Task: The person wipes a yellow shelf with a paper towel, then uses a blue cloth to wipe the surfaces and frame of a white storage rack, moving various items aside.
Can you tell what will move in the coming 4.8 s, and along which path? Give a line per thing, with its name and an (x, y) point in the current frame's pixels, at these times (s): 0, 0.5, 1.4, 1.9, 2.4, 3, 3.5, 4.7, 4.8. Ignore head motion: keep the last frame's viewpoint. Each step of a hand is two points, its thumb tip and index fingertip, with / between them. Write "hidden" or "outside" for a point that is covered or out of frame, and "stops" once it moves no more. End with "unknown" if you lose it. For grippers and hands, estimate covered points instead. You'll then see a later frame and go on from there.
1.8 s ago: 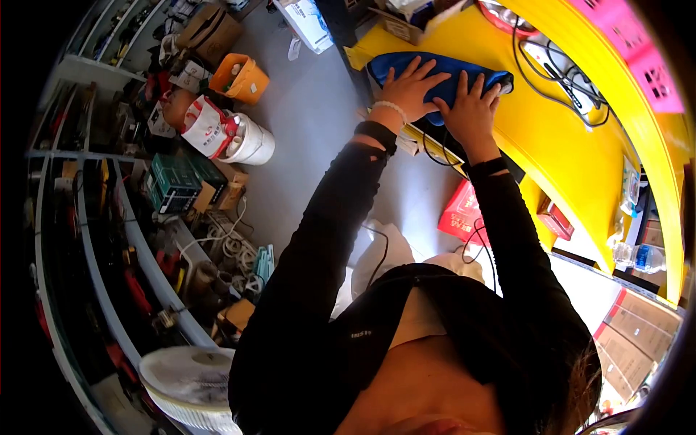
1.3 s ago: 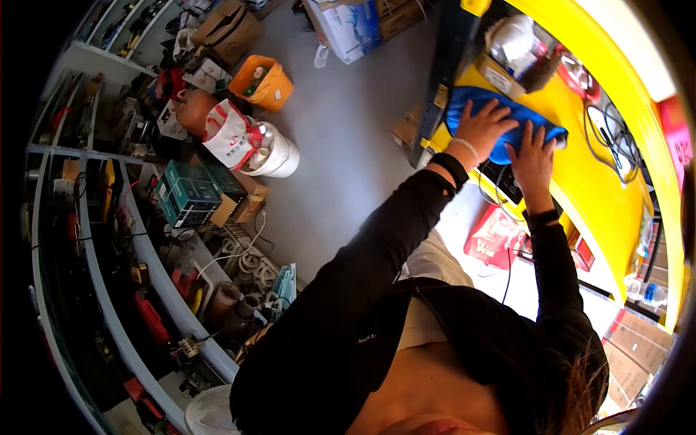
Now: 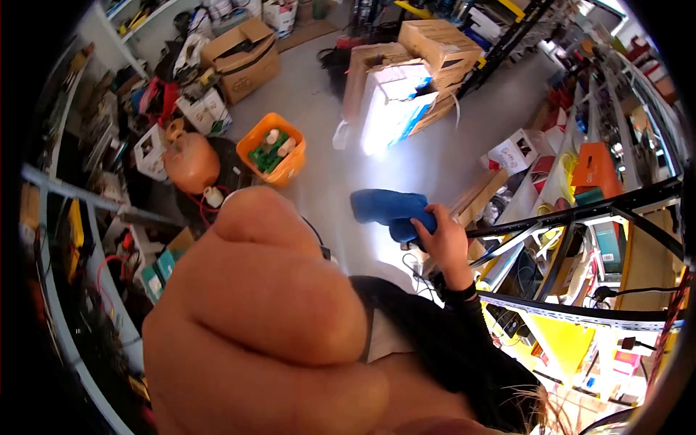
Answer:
blue cleaning cloth: (396, 211) (420, 135) (341, 48) (297, 6) outside outside outside outside outside
left hand: outside (424, 21)/(400, 29) (334, 53)/(326, 46) (287, 11)/(283, 6) outside outside outside outside outside
right hand: (415, 223)/(430, 211) (439, 152)/(439, 138) (355, 43)/(344, 35) (314, 3)/outside outside outside outside stops

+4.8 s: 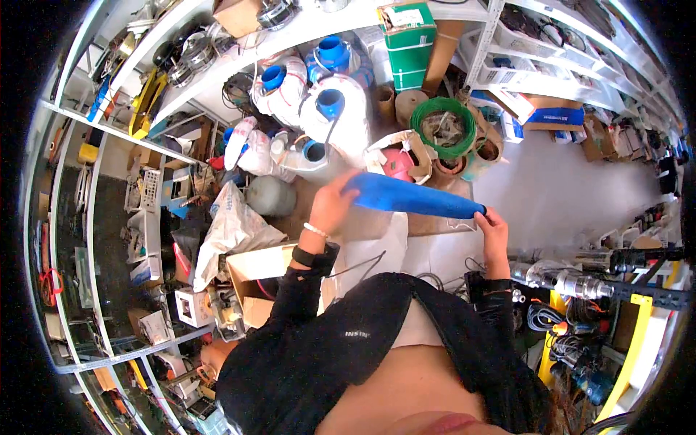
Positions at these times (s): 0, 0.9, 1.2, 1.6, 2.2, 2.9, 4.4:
blue cleaning cloth: (413, 198) (484, 83) (510, 46) (548, 2) outside outside (535, 1)
left hand: (356, 192)/(356, 172) (436, 69)/(435, 68) (474, 29)/(466, 24) outside outside outside (539, 10)/outside
right hand: (476, 215)/(474, 212) (527, 79)/(538, 73) (544, 50)/(555, 41) (566, 6)/(569, 1) outside outside (546, 9)/outside

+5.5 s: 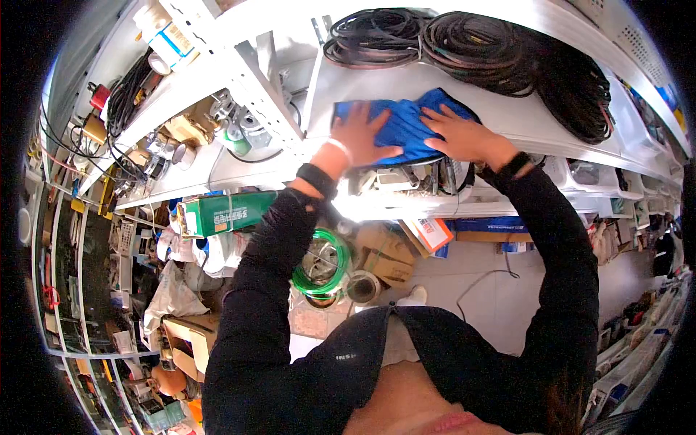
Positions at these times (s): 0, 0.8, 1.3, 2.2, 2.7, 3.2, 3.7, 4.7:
blue cleaning cloth: (403, 128) (474, 109) (381, 122) (504, 107) (532, 130) (547, 145) (571, 138) (611, 149)
left hand: (401, 154)/(385, 111) (473, 120)/(454, 86) (357, 155)/(352, 113) (522, 131)/(502, 98) (544, 144)/(524, 115) (541, 167)/(542, 139) (586, 155)/(571, 122) (611, 175)/(611, 146)
right hand: (428, 144)/(424, 121) (489, 118)/(489, 99) (383, 145)/(397, 111) (518, 112)/(515, 104) (541, 126)/(538, 108) (561, 155)/(557, 135) (581, 136)/(581, 134) (612, 149)/(609, 137)

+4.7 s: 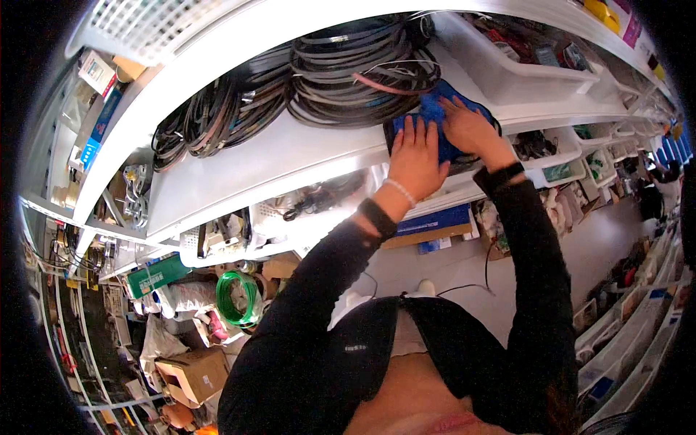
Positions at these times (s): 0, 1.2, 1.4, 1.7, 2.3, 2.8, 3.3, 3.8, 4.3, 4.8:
blue cleaning cloth: (439, 123) (485, 124) (514, 117) (442, 130) (490, 128) (579, 115) (559, 114) (552, 118) (596, 116) (614, 117)
left hand: (445, 162)/(429, 120) (469, 149)/(471, 118) (499, 131)/(507, 109) (412, 152)/(422, 126) (468, 158)/(478, 125) (573, 137)/(578, 108) (544, 125)/(550, 113) (535, 145)/(548, 114) (592, 139)/(598, 112) (610, 129)/(617, 112)
right hand: (445, 121)/(442, 104) (508, 129)/(507, 109) (535, 116)/(539, 102) (460, 138)/(466, 116) (509, 127)/(520, 108) (586, 110)/(592, 102) (567, 123)/(573, 108) (561, 126)/(571, 110) (601, 119)/(607, 108) (617, 116)/(622, 107)

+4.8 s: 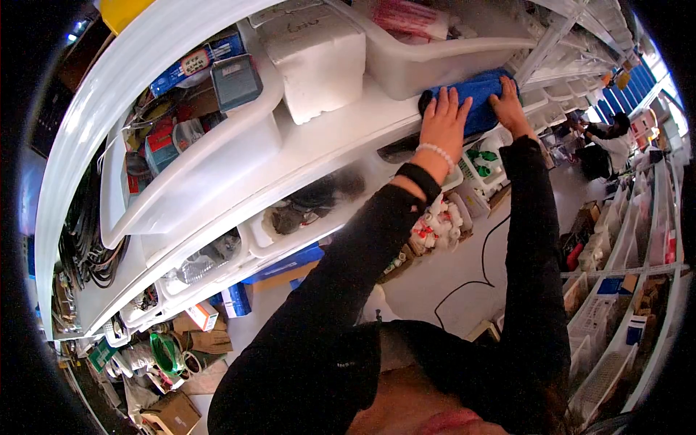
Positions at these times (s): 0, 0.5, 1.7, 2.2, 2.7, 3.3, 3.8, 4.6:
blue cleaning cloth: (474, 101) (416, 118) (207, 233) (395, 282) (344, 208) (358, 202) (331, 231) (172, 301)
left hand: (455, 130)/(467, 96) (388, 160)/(397, 117) (192, 252)/(176, 234) (357, 281)/(364, 263) (326, 239)/(336, 219) (346, 242)/(351, 216) (313, 261)/(319, 244) (174, 311)/(170, 302)
right hand: (490, 93)/(502, 75) (444, 111)/(460, 92) (228, 241)/(221, 218) (432, 252)/(442, 237) (361, 205)/(355, 193) (383, 207)/(370, 194) (359, 228)/(342, 215) (182, 303)/(169, 298)

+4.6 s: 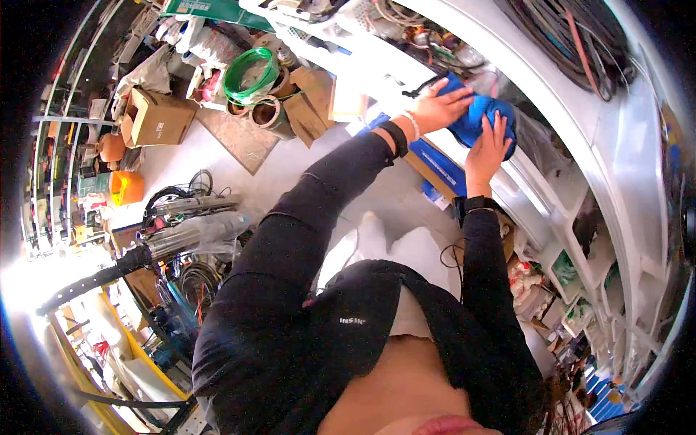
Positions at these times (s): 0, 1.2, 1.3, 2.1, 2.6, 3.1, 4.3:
blue cleaning cloth: (474, 114) outside outside outside (453, 10) (414, 46) hidden
left hand: (451, 114)/(464, 107) outside outside outside (421, 23)/outside unknown
right hand: (483, 135)/(488, 115) outside outside outside (455, 37)/(476, 11) (440, 50)/(449, 20) unknown

